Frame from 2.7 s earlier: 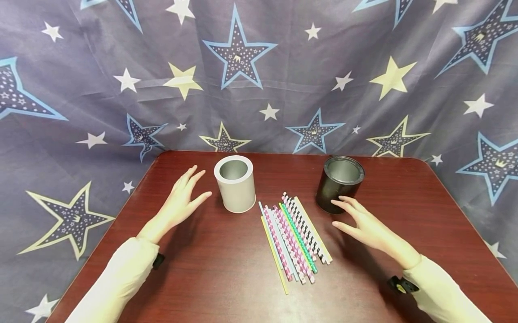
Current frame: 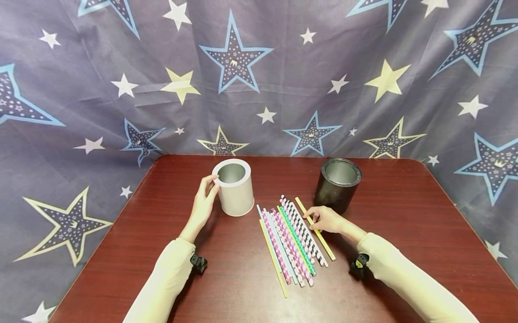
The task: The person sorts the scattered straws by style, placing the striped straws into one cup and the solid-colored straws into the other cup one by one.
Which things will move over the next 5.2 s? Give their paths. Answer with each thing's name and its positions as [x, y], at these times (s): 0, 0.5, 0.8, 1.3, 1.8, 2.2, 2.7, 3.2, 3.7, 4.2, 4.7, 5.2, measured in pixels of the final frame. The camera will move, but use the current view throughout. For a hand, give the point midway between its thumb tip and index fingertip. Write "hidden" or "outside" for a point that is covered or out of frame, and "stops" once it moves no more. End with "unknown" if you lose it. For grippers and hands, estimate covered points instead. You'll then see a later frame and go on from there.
thick yellow straw: [315, 228] [314, 222] [309, 215] [298, 205] [286, 192] [276, 179] [268, 162] [261, 152] [246, 167] [242, 174] stops
right hand: [301, 222] [302, 214] [298, 207] [290, 195] [279, 183] [270, 174] [263, 159] [256, 149] [249, 151] [261, 164] [266, 177] [273, 188]

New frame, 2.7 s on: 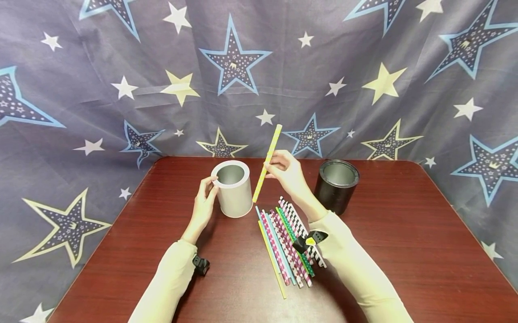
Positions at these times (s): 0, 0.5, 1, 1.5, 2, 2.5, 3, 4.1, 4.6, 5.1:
thick yellow straw: [267, 163] [260, 153] [245, 168] [241, 175] stops
right hand: [262, 161] [255, 151] [248, 153] [260, 165] [265, 178] [272, 189] [279, 200] [292, 218] [292, 221] [293, 222]

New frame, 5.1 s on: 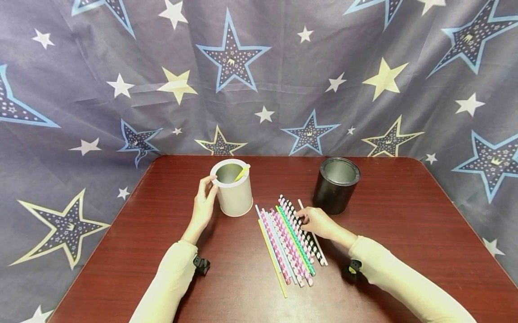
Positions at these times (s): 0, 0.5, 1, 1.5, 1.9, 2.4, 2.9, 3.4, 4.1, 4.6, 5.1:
black-and-white striped straw: [304, 231] [306, 232] [307, 230] [304, 218] [298, 210] [291, 199] [285, 182] [276, 164] [259, 158] [249, 164] [225, 178]
right hand: [293, 221] [292, 222] [293, 220] [294, 207] [291, 200] [286, 190] [280, 176] [274, 161] [259, 153] [250, 156] [255, 168]

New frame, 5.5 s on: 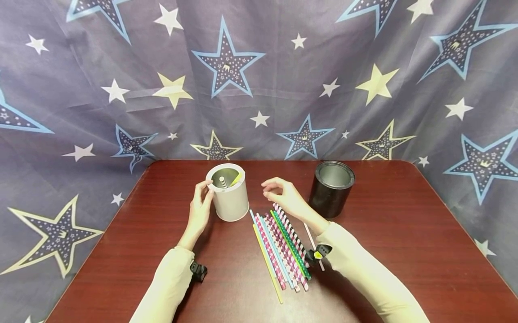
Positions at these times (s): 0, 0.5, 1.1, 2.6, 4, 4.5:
right hand: [259, 190] [271, 203] [279, 212] [281, 220] [283, 220] [284, 216]

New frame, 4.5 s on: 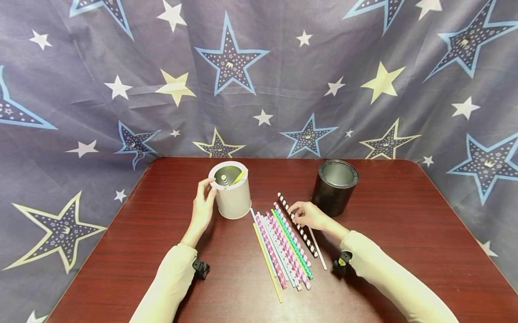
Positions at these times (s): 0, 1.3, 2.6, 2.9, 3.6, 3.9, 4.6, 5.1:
black-and-white striped straw: [297, 224] [290, 207] [275, 171] [272, 162] [259, 148] [254, 152] [236, 180] [236, 180]
right hand: [286, 215] [283, 199] [271, 168] [266, 160] [254, 147] [250, 151] [252, 166] [261, 182]

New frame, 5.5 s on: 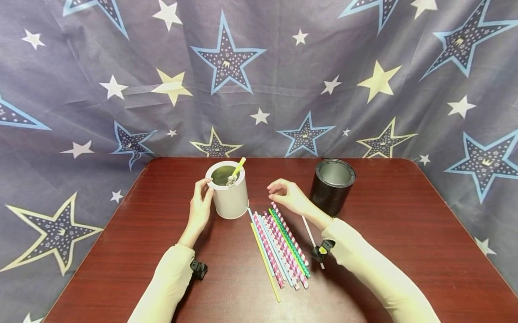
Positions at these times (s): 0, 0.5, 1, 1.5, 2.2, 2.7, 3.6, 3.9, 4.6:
pink-and-white striped straw: [290, 233] [290, 233] [290, 233] [290, 233] [293, 234] [294, 233] [288, 221] [284, 213] [280, 187]
right hand: [264, 192] [271, 205] [276, 217] [279, 222] [280, 225] [282, 222] [279, 205] [278, 199] [276, 182]

